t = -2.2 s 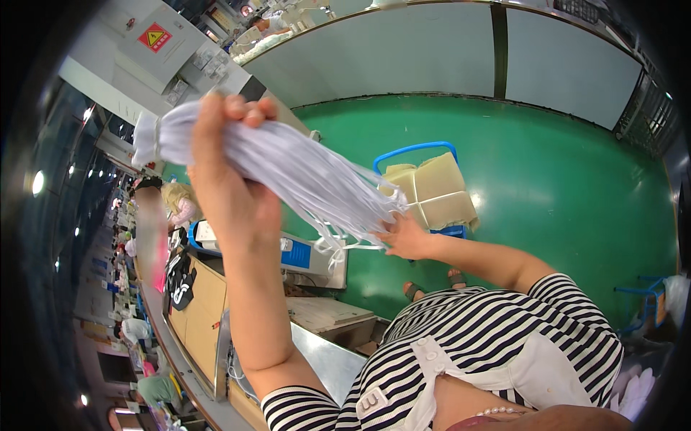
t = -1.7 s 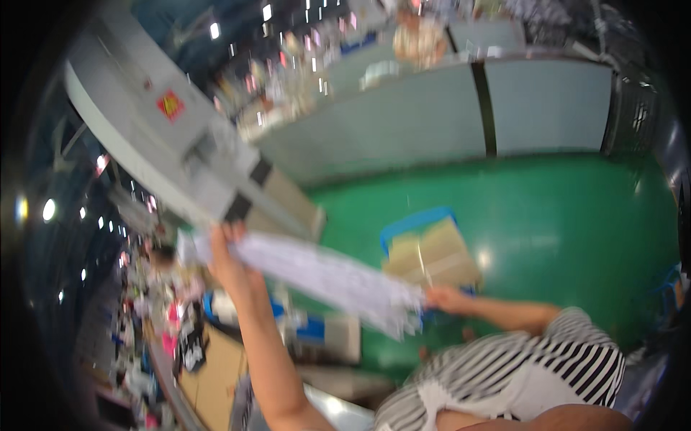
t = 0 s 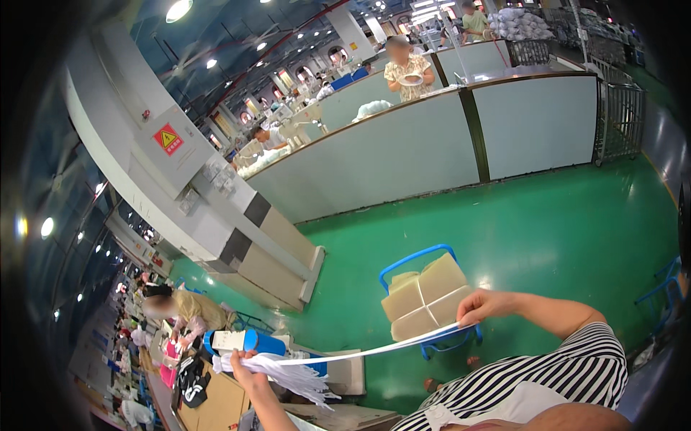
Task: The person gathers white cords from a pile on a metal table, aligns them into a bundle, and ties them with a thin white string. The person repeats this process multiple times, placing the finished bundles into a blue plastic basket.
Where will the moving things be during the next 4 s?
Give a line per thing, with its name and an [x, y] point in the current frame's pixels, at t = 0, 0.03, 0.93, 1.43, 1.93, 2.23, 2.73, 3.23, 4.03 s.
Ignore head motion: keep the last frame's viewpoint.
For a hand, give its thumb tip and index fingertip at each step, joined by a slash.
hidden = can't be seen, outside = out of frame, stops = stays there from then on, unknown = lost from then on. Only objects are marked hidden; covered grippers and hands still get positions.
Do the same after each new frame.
bundle of white cords: [275, 373] [275, 371] [291, 309] [342, 336] [402, 347] [405, 353] [426, 364] [411, 376] [398, 369]
left hand: [232, 350]/[238, 356] [232, 350]/[238, 356] [226, 273]/[231, 279] [342, 309]/[343, 312] [408, 363]/[398, 320] [417, 348]/[417, 349] [452, 373]/[448, 371] [401, 356]/[402, 359] [409, 360]/[407, 362]
right hand: [462, 323]/[459, 326] [460, 325]/[455, 327] [427, 366]/[409, 353] [400, 286]/[391, 273] [373, 326]/[363, 325] [403, 317]/[393, 313] [426, 347]/[429, 343] [442, 312]/[442, 313] [421, 359]/[421, 360]

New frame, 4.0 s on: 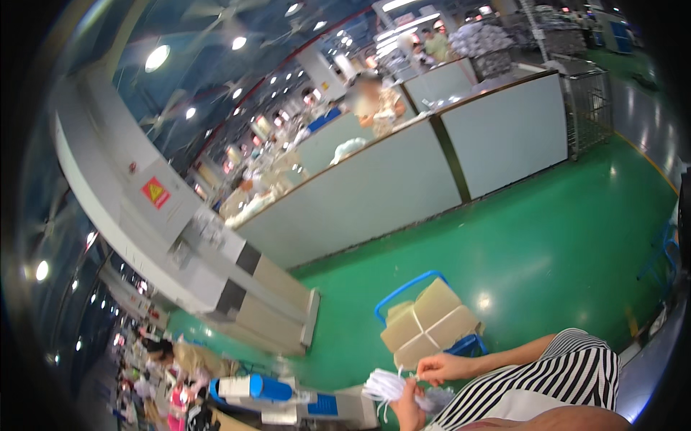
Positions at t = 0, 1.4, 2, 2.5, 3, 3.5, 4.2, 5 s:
bundle of white cords: [402, 392] [416, 393] [405, 387] [412, 372] [403, 392] [400, 360] [407, 376] [405, 374]
thin off-white band: hidden [422, 367] [433, 384] [440, 341] [426, 370] [434, 369] [425, 351] [421, 357]
left hand: [411, 381]/[410, 384] [415, 380]/[412, 382] [414, 378]/[413, 378] [417, 372]/[414, 369] [399, 382]/[396, 386] [388, 355]/[388, 358] [401, 373]/[395, 369] [401, 374]/[395, 371]
right hand: [422, 379]/[422, 380] [428, 360]/[426, 365] [427, 388]/[420, 404] [422, 368]/[402, 347] [411, 387]/[402, 389] [416, 380]/[415, 386] [409, 364]/[406, 362] [405, 373]/[399, 366]

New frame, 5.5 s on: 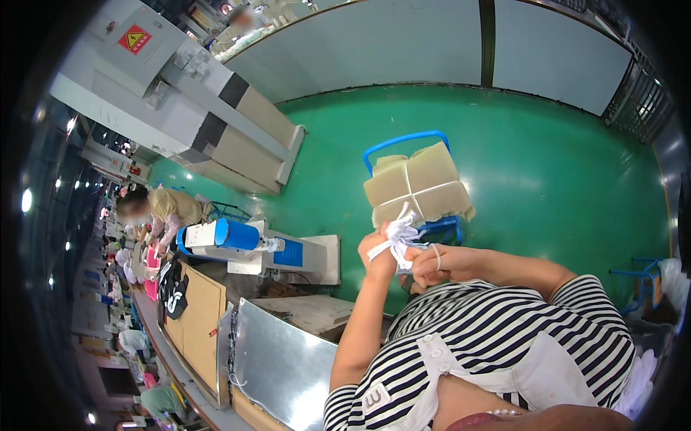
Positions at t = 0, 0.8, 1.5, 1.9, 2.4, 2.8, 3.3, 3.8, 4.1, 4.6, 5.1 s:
bundle of white cords: [402, 239] [422, 260] [405, 260] [411, 263] [419, 243] [412, 246] [421, 236] [412, 243] [404, 249] [407, 247] [415, 246]
thin off-white band: [437, 258] [427, 226] [418, 236] [426, 249] [444, 266] [459, 244] [459, 216] [449, 221] [444, 235] [440, 231] [446, 242]
left hand: [396, 234]/[394, 233] [395, 245]/[391, 241] [400, 252]/[392, 246] [407, 248]/[400, 244] [404, 235]/[401, 231] [402, 240]/[396, 237] [400, 224]/[408, 219] [398, 225]/[404, 220] [390, 232]/[396, 225] [397, 237]/[396, 230] [397, 235]/[401, 232]
right hand: [417, 273]/[422, 287] [409, 240]/[404, 230] [405, 253]/[397, 249] [411, 258]/[406, 260] [429, 270]/[426, 282] [438, 251]/[437, 228] [436, 223]/[432, 214] [431, 227]/[423, 220] [423, 248]/[412, 231] [420, 244]/[417, 237] [426, 251]/[421, 252]

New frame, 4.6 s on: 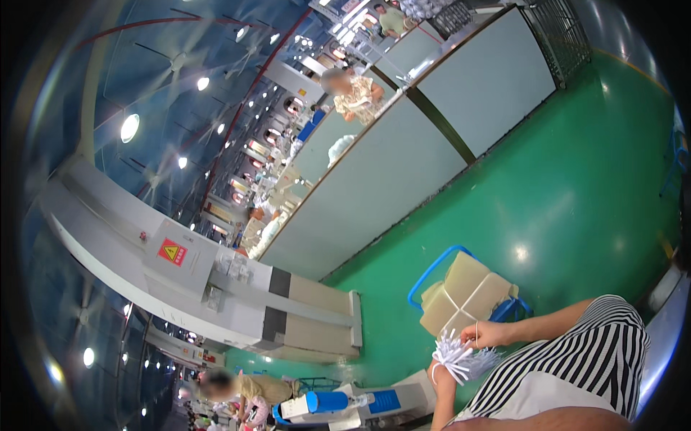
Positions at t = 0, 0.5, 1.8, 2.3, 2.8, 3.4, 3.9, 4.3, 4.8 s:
bundle of white cords: [460, 359] [464, 356] [464, 357] [471, 361] [448, 343] [457, 354] [467, 361] [471, 362] [464, 362]
thin off-white band: [477, 334] [480, 342] [461, 327] [473, 329] [477, 340] [467, 321] [467, 328] stops
left hand: [451, 356]/[448, 350] [450, 353]/[453, 349] [458, 357]/[452, 352] [472, 356]/[465, 357] [443, 343]/[446, 344] [446, 346]/[447, 345] [455, 357]/[455, 354] stops
right hand: [465, 353]/[462, 348] [465, 358]/[464, 361] [449, 342]/[442, 339] [456, 344]/[453, 348] [460, 355]/[461, 359] [450, 331]/[446, 330] [457, 343]/[452, 343] [455, 342]/[447, 342] [461, 348]/[455, 344]

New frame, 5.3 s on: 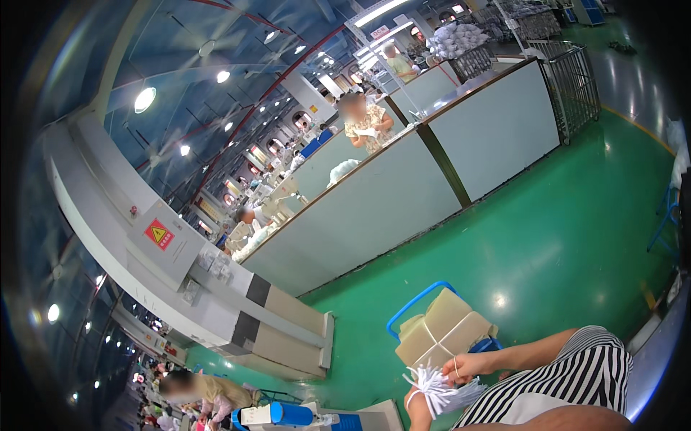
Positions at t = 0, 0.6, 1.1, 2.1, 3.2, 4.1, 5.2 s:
bundle of white cords: [441, 392] [428, 381] [428, 382] [427, 376] [420, 378] [425, 386] [436, 373]
thin off-white band: [456, 366] [445, 359] [466, 359] [456, 377] [443, 349] [436, 356] [458, 372]
left hand: [429, 385]/[425, 380] [419, 373]/[424, 370] [417, 382]/[417, 377] [425, 373]/[427, 371] [420, 367]/[418, 359] [417, 378]/[422, 371] [428, 370]/[433, 373]
right hand: [447, 381]/[442, 381] [433, 370]/[430, 369] [450, 384]/[447, 379] [446, 397]/[447, 402] [428, 366]/[423, 355] [429, 368]/[420, 366] [449, 388]/[451, 388]

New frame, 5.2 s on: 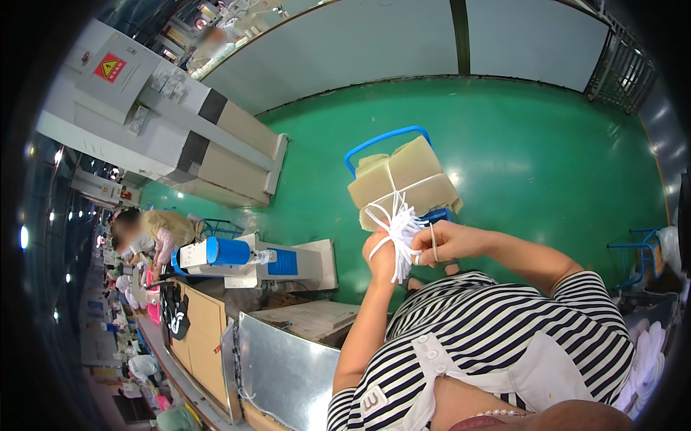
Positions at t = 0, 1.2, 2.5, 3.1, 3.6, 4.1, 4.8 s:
bundle of white cords: [403, 233] [387, 230] [396, 250] [363, 242] [370, 243] [352, 239] [359, 242]
thin off-white band: [434, 242] [401, 273] [420, 206] [425, 168] [413, 213] [414, 251] [402, 221]
left hand: [393, 224]/[395, 229] [372, 219]/[384, 214] [380, 229]/[385, 223] [365, 242]/[367, 223] [369, 245]/[373, 227] [345, 229]/[350, 225] [361, 244]/[362, 232]
right hand: [418, 259]/[420, 261] [407, 278]/[385, 279] [405, 221]/[396, 217] [408, 180]/[401, 164] [395, 226]/[392, 221] [397, 273]/[396, 272] [386, 228]/[385, 224]

